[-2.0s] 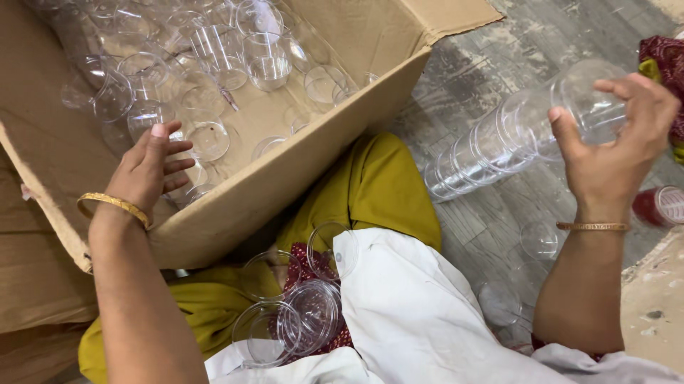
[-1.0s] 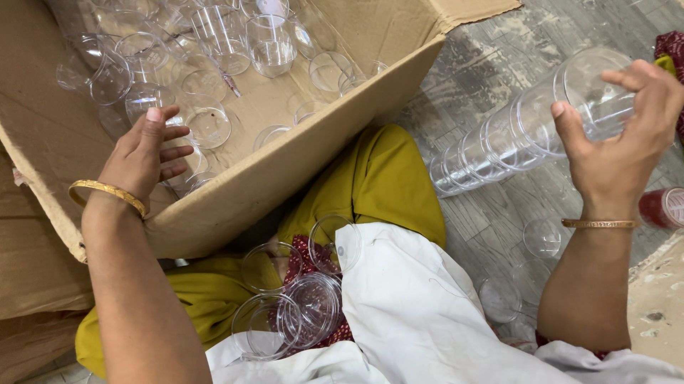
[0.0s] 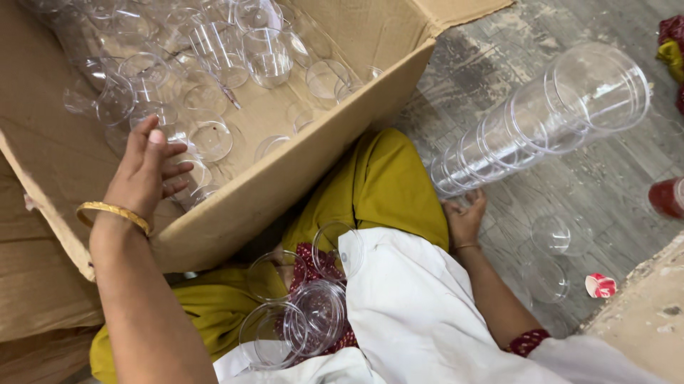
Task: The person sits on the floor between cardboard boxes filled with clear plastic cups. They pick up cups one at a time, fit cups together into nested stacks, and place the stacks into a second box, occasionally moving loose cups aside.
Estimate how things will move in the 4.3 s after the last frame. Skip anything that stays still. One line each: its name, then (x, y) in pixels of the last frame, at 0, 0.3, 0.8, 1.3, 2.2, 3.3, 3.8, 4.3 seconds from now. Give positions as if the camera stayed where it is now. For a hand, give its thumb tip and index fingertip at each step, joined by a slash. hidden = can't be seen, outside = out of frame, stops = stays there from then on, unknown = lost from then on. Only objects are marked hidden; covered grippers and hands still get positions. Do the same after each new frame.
tall stack of clear plastic cups: (534, 126) (537, 123) (536, 56) outside hidden hidden hidden hidden
left hand: (158, 134)/(156, 118) (163, 143)/(165, 129) (185, 163)/(182, 146) (192, 175)/(185, 160) (226, 154)/(211, 135) outside outside (82, 263)/(47, 239)
right hand: (441, 195)/(477, 175) (435, 176)/(478, 160) (467, 111)/(499, 109) (475, 56)/(496, 37) (413, 113)/(406, 110) (211, 263)/(232, 228) (208, 262)/(209, 234) (199, 258)/(208, 227)

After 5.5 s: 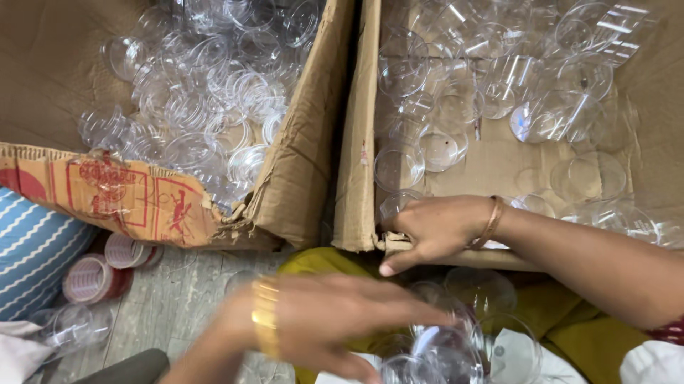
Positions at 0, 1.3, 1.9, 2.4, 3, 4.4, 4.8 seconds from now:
stack of clear plastic lids: hidden (224, 183) (216, 191) (219, 199) (237, 137) (445, 319) (445, 319)
short stack of clear plastic lids: hidden hidden hidden hidden hidden (259, 170) (265, 155)
left hand: (361, 373)/(430, 309) (207, 169)/(204, 136) (205, 191)/(208, 150) (210, 194)/(217, 163) (222, 174)/(220, 105) (273, 151)/(247, 173) (278, 145)/(248, 138)
right hand: (389, 274)/(408, 240) (392, 274)/(407, 244) (391, 273)/(411, 242) (394, 273)/(410, 244) (393, 269)/(419, 235) (395, 260)/(402, 239) (400, 257)/(416, 241)

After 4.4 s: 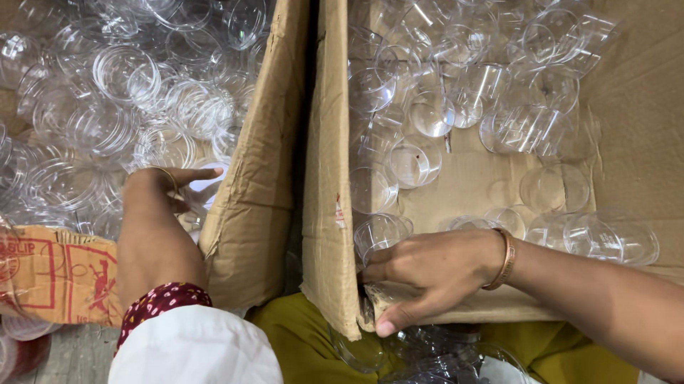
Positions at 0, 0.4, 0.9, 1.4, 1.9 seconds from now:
short stack of clear plastic lids: (207, 192) (213, 172) (87, 106) outside hidden
left hand: (224, 170)/(193, 194) (229, 162)/(192, 152) (47, 99)/(25, 61) outside/(382, 344) (236, 78)/(220, 108)
right hand: (385, 330)/(384, 285) (390, 323)/(398, 282) (372, 260)/(365, 243) (374, 215)/(372, 192) (373, 258)/(370, 226)

